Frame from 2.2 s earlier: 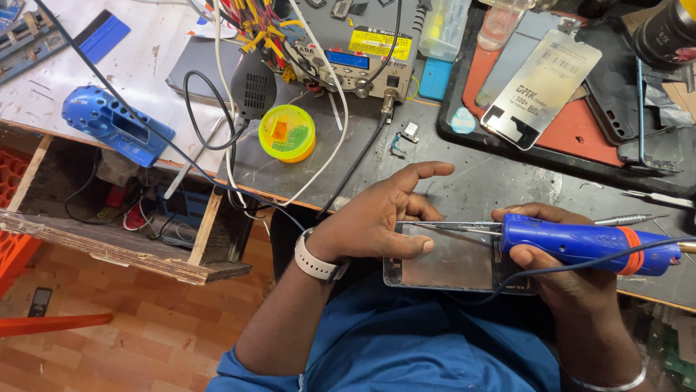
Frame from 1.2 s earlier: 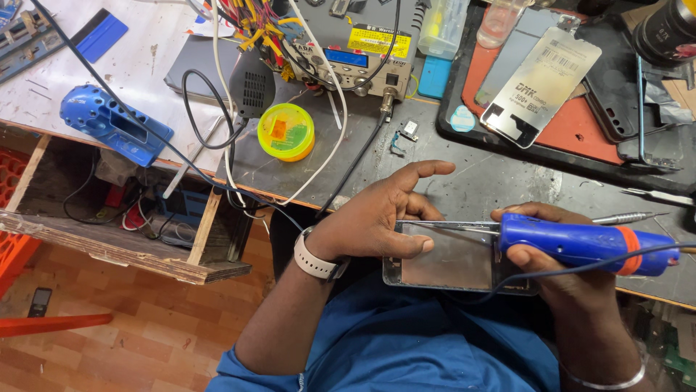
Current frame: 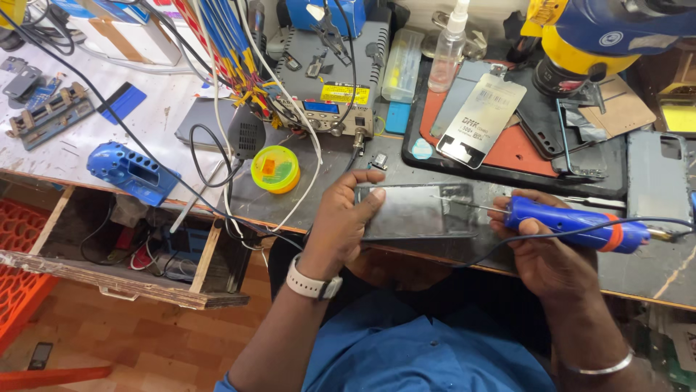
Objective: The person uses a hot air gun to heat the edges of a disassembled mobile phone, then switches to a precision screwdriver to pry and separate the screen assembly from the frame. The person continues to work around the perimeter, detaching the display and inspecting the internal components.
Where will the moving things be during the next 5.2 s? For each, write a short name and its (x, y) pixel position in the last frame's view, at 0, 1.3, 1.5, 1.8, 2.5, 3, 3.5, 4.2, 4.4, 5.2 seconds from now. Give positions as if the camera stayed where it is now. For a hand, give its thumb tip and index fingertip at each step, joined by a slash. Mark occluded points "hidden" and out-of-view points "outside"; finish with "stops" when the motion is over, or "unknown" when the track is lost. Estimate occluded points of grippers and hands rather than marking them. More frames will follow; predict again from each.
disassembled phone frame: (414, 211) (433, 237) (433, 238) (431, 239) (432, 240) (429, 242) (429, 245) (430, 249) (430, 250) (431, 255)
blue corded tool with orange band: (573, 226) (612, 241) (613, 240) (611, 240) (613, 240) (610, 243) (610, 250) (608, 251) (608, 252) (608, 259)
left hand: (384, 195)/(383, 175) (395, 204)/(400, 198) (395, 206)/(399, 200) (395, 207)/(398, 201) (395, 207)/(399, 203) (393, 208)/(398, 203) (392, 212)/(397, 206) (395, 213)/(399, 207) (395, 215)/(399, 208) (395, 219)/(401, 213)
right hand: (529, 222)/(520, 194) (563, 238)/(550, 217) (563, 238)/(548, 218) (560, 238)/(546, 216) (561, 238)/(547, 217) (559, 240)/(546, 218) (554, 249)/(545, 220) (548, 254)/(541, 224) (547, 255)/(542, 225) (546, 260)/(542, 226)

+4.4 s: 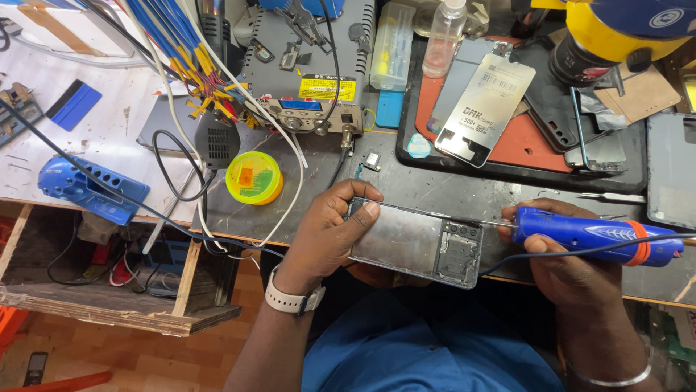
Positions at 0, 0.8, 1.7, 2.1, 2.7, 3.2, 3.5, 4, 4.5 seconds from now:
disassembled phone frame: (414, 243) (416, 248) (414, 252) (416, 261) (412, 266) (412, 262) (408, 243) (401, 245) (399, 256)
blue corded tool with orange band: (594, 236) (594, 243) (592, 248) (596, 245) (592, 252) (591, 258) (570, 305) (527, 324) (537, 330)
left hand: (377, 210)/(381, 201) (377, 213)/(384, 206) (375, 217)/(380, 209) (379, 223)/(382, 216) (374, 227)/(379, 220) (374, 224)/(379, 216) (370, 217)/(373, 208) (364, 215)/(369, 207) (360, 221)/(364, 214)
right hand: (533, 242)/(528, 211) (532, 246)/(527, 210) (533, 257)/(525, 214) (541, 254)/(530, 221) (533, 261)/(524, 222) (524, 265)/(521, 222) (494, 288)/(520, 240) (461, 293)/(485, 253) (464, 298)/(490, 257)

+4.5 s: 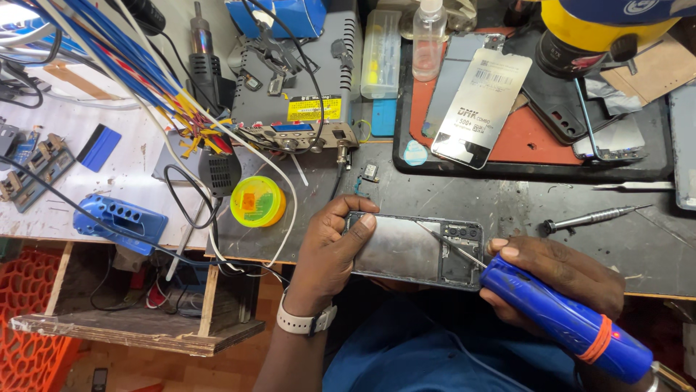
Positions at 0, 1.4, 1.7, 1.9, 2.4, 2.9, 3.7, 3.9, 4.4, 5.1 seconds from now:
disassembled phone frame: (414, 250) (415, 272) (414, 272) (415, 270) (415, 273) (417, 274) (410, 245) (410, 237) (409, 236) (405, 242)
blue corded tool with orange band: (562, 318) (589, 304) (590, 302) (590, 300) (593, 294) (593, 294) (619, 275) (638, 269) (641, 255) (641, 235)
left hand: (372, 219)/(376, 211) (370, 233)/(376, 223) (371, 232)/(375, 223) (371, 231)/(377, 222) (372, 233)/(378, 224) (372, 233)/(378, 224) (365, 214)/(371, 204) (364, 211)/(369, 201) (364, 211)/(369, 201) (360, 217)/(365, 207)
right hand: (483, 289)/(505, 245) (506, 292)/(518, 243) (508, 293)/(521, 242) (507, 291)/(520, 240) (513, 290)/(521, 240) (510, 295)/(517, 242) (535, 261)/(553, 216) (565, 255)/(570, 223) (563, 248)/(567, 217) (572, 236)/(564, 212)

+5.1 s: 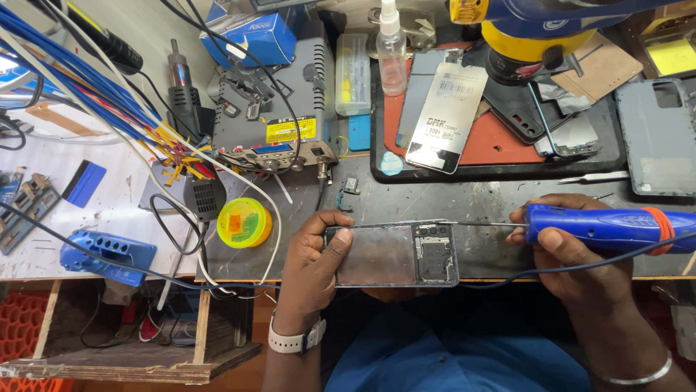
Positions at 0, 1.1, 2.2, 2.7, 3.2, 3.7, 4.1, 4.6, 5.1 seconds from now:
disassembled phone frame: (393, 255) (390, 254) (396, 258) (394, 256) (394, 255) (393, 232) (391, 208) (394, 208) (392, 215)
blue corded tool with orange band: (609, 229) (608, 222) (594, 226) (591, 225) (591, 228) (622, 223) (606, 231) (572, 267) (551, 280)
left hand: (347, 234)/(351, 223) (346, 233)/(349, 223) (352, 233)/(357, 223) (350, 231)/(355, 221) (349, 230)/(354, 220) (346, 216)/(349, 207) (347, 204)/(348, 194) (347, 204)/(348, 194) (343, 210)/(347, 202)
right hand: (548, 235)/(538, 213) (545, 231)/(534, 209) (535, 237)/(527, 203) (531, 235)/(523, 201) (527, 237)/(521, 203) (563, 223)/(553, 191) (538, 223)/(544, 194) (507, 241)/(532, 203) (497, 246)/(529, 210)

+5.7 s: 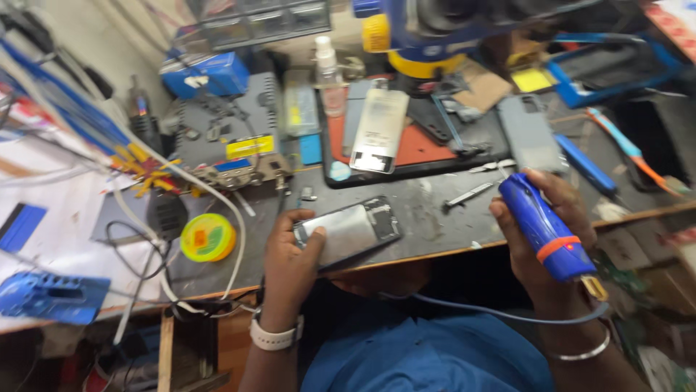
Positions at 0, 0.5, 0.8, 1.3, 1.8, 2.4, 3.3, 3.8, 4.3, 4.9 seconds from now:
disassembled phone frame: (349, 233) (351, 218) (351, 212) (366, 214) (369, 211) (356, 213) (352, 234) (365, 228) (372, 220) (383, 236)
blue corded tool with orange band: (544, 226) (666, 186) (683, 189) (634, 139) (613, 129) (593, 145) stops
silver precision screwdriver: (470, 195) (470, 195) (470, 195) (470, 195) (470, 195) (470, 195) (470, 195) (470, 195) (496, 158) (459, 207)
left hand: (322, 229)/(313, 213) (325, 211)/(315, 199) (327, 207)/(318, 200) (340, 215)/(334, 198) (339, 213)/(330, 197) (324, 217)/(317, 200) (316, 242)/(306, 223) (339, 235)/(324, 215) (364, 257)/(338, 207) (370, 276)/(351, 215)
right hand: (496, 206)/(533, 177) (620, 173)/(665, 163) (652, 183)/(685, 170) (617, 146)/(669, 143) (605, 150)/(630, 121) (560, 235)/(574, 194) (390, 356)/(368, 327) (483, 234)/(470, 222) (475, 177)/(496, 148) (453, 222)/(476, 175)

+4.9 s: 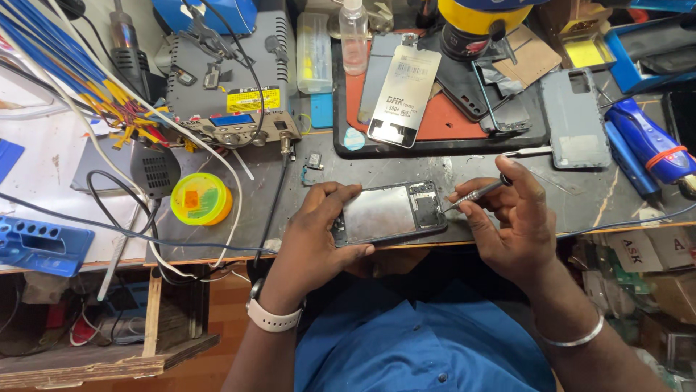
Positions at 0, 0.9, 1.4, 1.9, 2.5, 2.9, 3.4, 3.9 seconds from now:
disassembled phone frame: (389, 213) (387, 203) (388, 193) (390, 193) (394, 197) (396, 200) stops
silver precision screwdriver: (478, 193) (461, 193) (464, 184) (465, 184) (482, 165) (460, 161) (457, 158) (441, 165)
left hand: (371, 254)/(358, 189) (371, 242)/(348, 171) (376, 230)/(348, 151) (382, 232)/(355, 161) (386, 234)/(359, 170) (387, 235)/(350, 156) (390, 236)/(339, 147) (391, 236)/(341, 146)
right hand: (466, 207)/(502, 159) (464, 188)/(464, 158) (461, 178)/(487, 168) (449, 194)/(462, 155) (473, 172)/(482, 147) (450, 170)/(456, 146) (451, 167)/(455, 144) (442, 155)/(462, 149)

